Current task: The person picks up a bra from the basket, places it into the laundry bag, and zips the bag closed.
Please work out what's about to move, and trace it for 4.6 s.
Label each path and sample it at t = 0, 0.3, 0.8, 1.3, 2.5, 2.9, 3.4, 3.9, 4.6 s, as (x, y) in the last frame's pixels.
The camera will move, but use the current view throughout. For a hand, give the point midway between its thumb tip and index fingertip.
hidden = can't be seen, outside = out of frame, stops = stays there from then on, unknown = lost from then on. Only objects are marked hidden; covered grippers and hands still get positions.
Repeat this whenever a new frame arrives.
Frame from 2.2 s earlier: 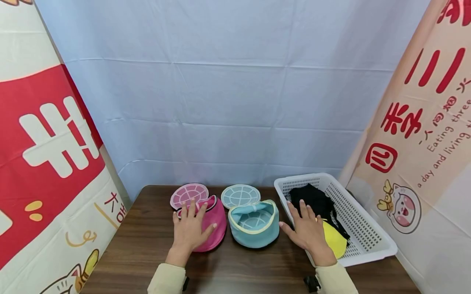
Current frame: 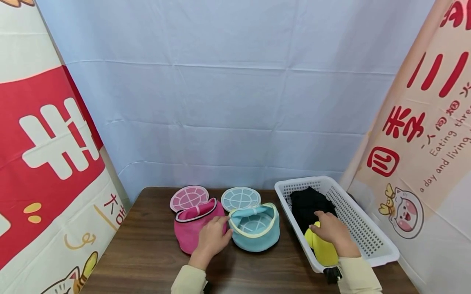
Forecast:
right hand: (318, 220) (320, 217) (323, 216) (326, 216) (327, 222) (326, 227) unknown

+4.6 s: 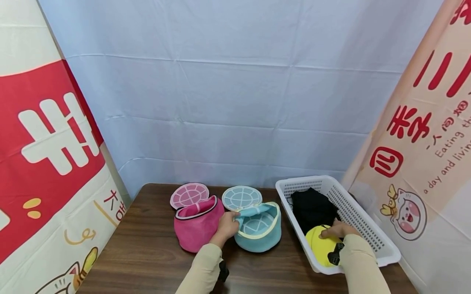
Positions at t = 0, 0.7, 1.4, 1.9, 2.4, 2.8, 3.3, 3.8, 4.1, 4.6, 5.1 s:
yellow bra with black straps: (323, 246) (322, 245) (323, 245) (323, 246) (322, 245) (322, 243) (322, 239) (323, 237) (323, 236) (323, 236) (319, 231)
right hand: (333, 227) (334, 229) (338, 231) (340, 232) (338, 232) (337, 231) (335, 235) (333, 232) (335, 227) (339, 223) (336, 218)

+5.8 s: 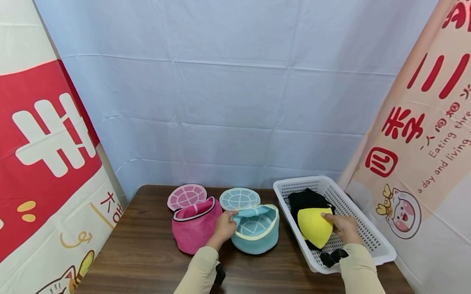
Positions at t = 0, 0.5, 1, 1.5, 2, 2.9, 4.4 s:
yellow bra with black straps: (315, 226) (308, 222) (314, 221) (322, 222) (327, 220) (339, 217) (329, 195)
right hand: (333, 218) (316, 216) (324, 218) (332, 214) (336, 206) (346, 206) (341, 194)

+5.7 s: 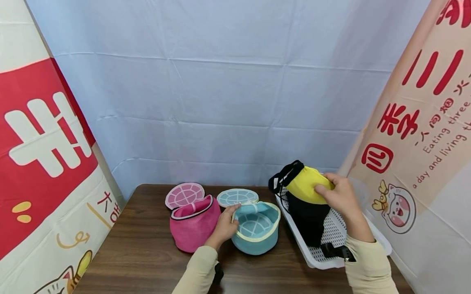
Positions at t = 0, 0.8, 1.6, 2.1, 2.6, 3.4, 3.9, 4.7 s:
yellow bra with black straps: (305, 184) (287, 184) (275, 190) (270, 197) (269, 203) (271, 210) (265, 208) (258, 208)
right hand: (321, 183) (303, 185) (293, 192) (289, 197) (287, 201) (287, 206) (279, 205) (268, 205)

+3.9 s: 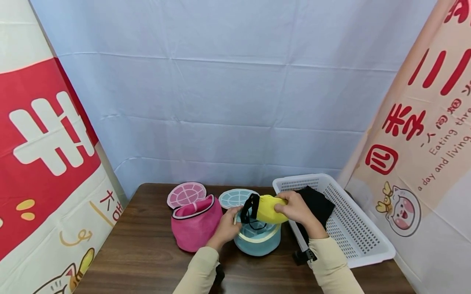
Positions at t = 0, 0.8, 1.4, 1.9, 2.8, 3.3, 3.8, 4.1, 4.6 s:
yellow bra with black straps: (266, 209) (259, 209) (256, 211) (259, 214) (255, 220) (255, 220) (255, 220) (255, 221) (255, 225)
right hand: (281, 206) (270, 206) (268, 209) (272, 212) (268, 229) (267, 230) (262, 227) stops

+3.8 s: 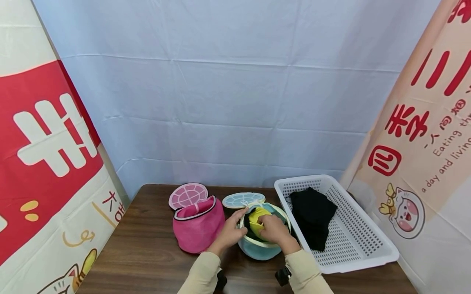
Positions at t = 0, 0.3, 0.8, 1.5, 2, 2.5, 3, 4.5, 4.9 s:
yellow bra with black straps: (256, 221) (256, 222) (256, 226) (256, 228) (256, 229) (256, 228) (255, 228) (259, 232) (259, 232)
right hand: (263, 228) (262, 230) (263, 231) (260, 231) (260, 233) (260, 237) (260, 236) (260, 218) (263, 208)

